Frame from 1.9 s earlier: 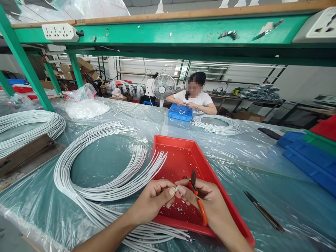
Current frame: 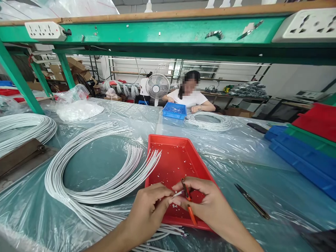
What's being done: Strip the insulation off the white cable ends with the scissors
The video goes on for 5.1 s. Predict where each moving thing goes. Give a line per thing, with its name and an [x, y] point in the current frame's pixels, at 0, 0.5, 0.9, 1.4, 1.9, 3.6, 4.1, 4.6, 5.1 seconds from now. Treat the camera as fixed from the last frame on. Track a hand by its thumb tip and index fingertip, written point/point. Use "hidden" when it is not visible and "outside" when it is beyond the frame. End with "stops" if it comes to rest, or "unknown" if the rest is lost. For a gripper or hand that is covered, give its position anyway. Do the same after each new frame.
orange-handled scissors: [189, 201] [199, 189] [193, 201] [189, 217] [182, 225] [181, 225] [177, 224] [195, 218] [191, 219]
white cable: [176, 194] [149, 199] [145, 172] [143, 166] [143, 166] [144, 170] [143, 169] [144, 172] [148, 179]
left hand: [172, 196]/[179, 205] [176, 207]/[178, 190] [166, 177]/[175, 183] [162, 172]/[167, 182] [162, 175]/[163, 187] [163, 176]/[165, 190] [163, 177]/[165, 186] [164, 179]/[170, 193] [168, 185]/[174, 198]
right hand: [175, 199]/[180, 198] [179, 185]/[184, 193] [174, 194]/[178, 203] [191, 216]/[181, 238] [180, 219]/outside [177, 219]/outside [170, 224]/[174, 247] [176, 209]/[176, 214] [176, 207]/[172, 207]

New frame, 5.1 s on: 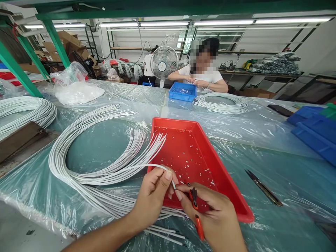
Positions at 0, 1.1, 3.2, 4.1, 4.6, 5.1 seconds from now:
orange-handled scissors: [196, 209] [194, 205] [195, 197] [201, 185] [200, 185] [202, 194]
white cable: hidden hidden hidden [127, 186] [150, 181] [157, 161]
right hand: [179, 195]/[175, 195] [185, 196]/[184, 202] [188, 193]/[188, 194] [186, 178]/[184, 180] [190, 173]/[183, 170] [196, 193]/[187, 184]

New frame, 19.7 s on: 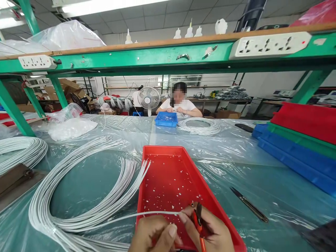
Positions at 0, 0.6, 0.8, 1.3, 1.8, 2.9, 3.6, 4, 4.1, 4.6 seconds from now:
orange-handled scissors: hidden [189, 220] [187, 225] [186, 222] [187, 225] [190, 230] stops
left hand: [175, 219]/[182, 244] [171, 201]/[176, 203] [171, 203]/[174, 204] [172, 207]/[175, 210] [173, 211]/[179, 217] [173, 218]/[179, 222] [171, 218]/[180, 221] [172, 215]/[179, 225] [172, 216]/[179, 226] [174, 217]/[178, 224]

